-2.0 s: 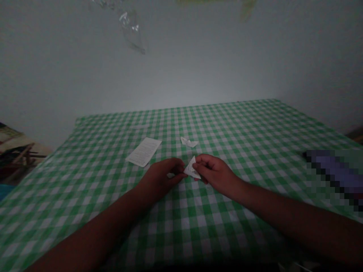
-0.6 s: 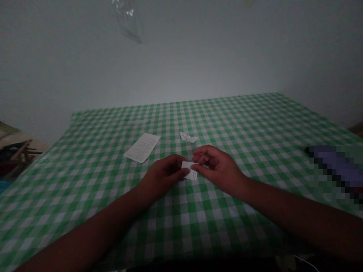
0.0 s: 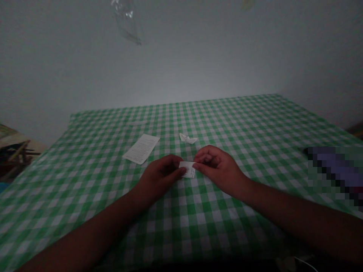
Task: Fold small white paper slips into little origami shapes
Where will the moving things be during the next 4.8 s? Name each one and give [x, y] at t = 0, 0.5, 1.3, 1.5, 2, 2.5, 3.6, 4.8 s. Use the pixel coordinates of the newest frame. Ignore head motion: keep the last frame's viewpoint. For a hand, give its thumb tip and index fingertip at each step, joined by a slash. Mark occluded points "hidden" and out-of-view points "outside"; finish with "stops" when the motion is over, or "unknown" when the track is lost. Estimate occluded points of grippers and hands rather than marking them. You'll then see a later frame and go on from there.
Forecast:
left hand: [186, 169]/[184, 169] [185, 165]/[181, 175] [182, 177]/[187, 177] [179, 178]/[186, 177] [181, 178]/[185, 177] [188, 187]/[187, 177] [187, 183]/[187, 177] [186, 180]/[180, 179]
right hand: [193, 165]/[196, 159] [194, 166]/[199, 166] [194, 174]/[191, 177] [192, 179]/[192, 178] [190, 183]/[191, 175] [192, 184]/[192, 174] [193, 180]/[191, 178] [191, 179]/[193, 180]

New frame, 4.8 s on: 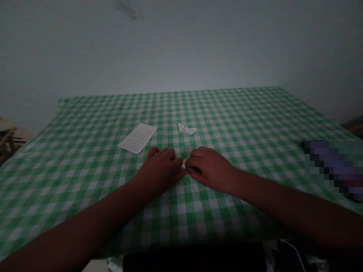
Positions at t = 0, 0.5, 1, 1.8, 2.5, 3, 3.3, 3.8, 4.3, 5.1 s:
left hand: [183, 171]/[177, 170] [180, 177]/[183, 172] [185, 171]/[181, 166] [182, 167]/[189, 165] [181, 171]/[189, 164] [180, 169]/[189, 164] [179, 170]/[188, 163] [179, 170]/[186, 161] [182, 174]/[181, 171] [180, 174]/[184, 168]
right hand: [188, 170]/[190, 172] [190, 168]/[191, 164] [191, 167]/[192, 168] [193, 162]/[188, 161] [191, 175]/[187, 161] [185, 169]/[189, 158] [192, 171]/[188, 159] [190, 168]/[188, 158] [190, 173]/[188, 169] [191, 174]/[186, 169]

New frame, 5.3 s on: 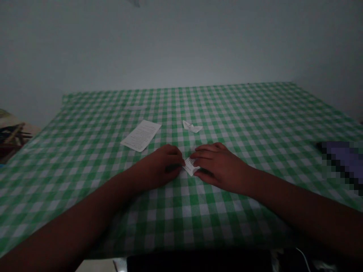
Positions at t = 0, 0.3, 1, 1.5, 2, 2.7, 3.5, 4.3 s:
left hand: [179, 169]/[186, 168] [171, 171]/[180, 171] [175, 180]/[189, 174] [177, 181]/[190, 177] [187, 173]/[189, 170] [184, 167]/[183, 168] [185, 163]/[181, 165] [184, 163]/[180, 166]
right hand: [196, 173]/[191, 167] [199, 175]/[192, 168] [199, 165]/[192, 165] [196, 178]/[191, 166] [194, 174]/[192, 170] [200, 166]/[199, 167] [193, 163]/[199, 165] [194, 166]/[190, 161]

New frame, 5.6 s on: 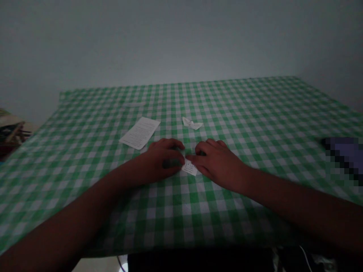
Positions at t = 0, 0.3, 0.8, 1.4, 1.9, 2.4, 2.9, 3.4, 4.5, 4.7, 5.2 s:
left hand: [179, 169]/[184, 166] [182, 167]/[184, 166] [180, 169]/[187, 158] [185, 170]/[189, 156] [187, 165]/[189, 159] [191, 166]/[189, 166] [191, 168]/[190, 168] [190, 172]/[190, 172] [188, 170]/[188, 171] [184, 160]/[183, 164] [178, 157]/[179, 159]
right hand: [195, 164]/[189, 162] [194, 164]/[188, 162] [194, 163]/[188, 156] [194, 162]/[192, 163] [192, 163]/[192, 160] [193, 164]/[193, 169] [192, 167]/[194, 170] [195, 174]/[193, 176] [192, 174]/[192, 177] [194, 163]/[191, 164] [195, 169]/[188, 162]

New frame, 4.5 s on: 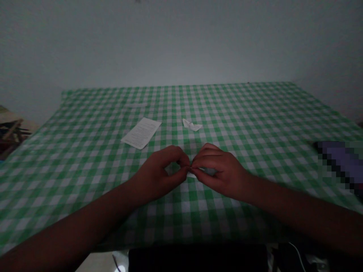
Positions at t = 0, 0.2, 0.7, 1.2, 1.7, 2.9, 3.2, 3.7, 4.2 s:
small folded white paper slip with printed text: [191, 172] [190, 168] [185, 165] [185, 165] [186, 165] [185, 165] [185, 164] [188, 163] [189, 163]
left hand: [188, 169]/[188, 170] [184, 159]/[183, 164] [178, 157]/[179, 159] [178, 158]/[179, 159] [178, 158]/[179, 158] [177, 161]/[180, 161] [176, 164]/[181, 161] [184, 166]/[182, 167] [184, 166]/[181, 166]
right hand: [192, 172]/[191, 176] [194, 163]/[191, 163] [194, 169]/[188, 162] [194, 176]/[187, 160] [198, 176]/[194, 157] [194, 175]/[185, 165] [194, 174]/[186, 164] [189, 162]/[188, 163] [189, 168]/[189, 163]

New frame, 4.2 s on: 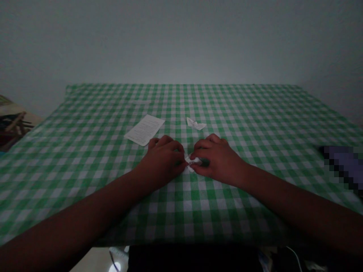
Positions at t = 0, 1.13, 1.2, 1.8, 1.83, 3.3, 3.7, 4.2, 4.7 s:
right hand: [192, 167]/[191, 162] [192, 168]/[190, 161] [191, 167]/[191, 161] [194, 154]/[197, 154] [194, 155]/[197, 155] [196, 164]/[200, 165] [194, 172]/[199, 175] [195, 167]/[202, 171] [196, 163]/[200, 166]

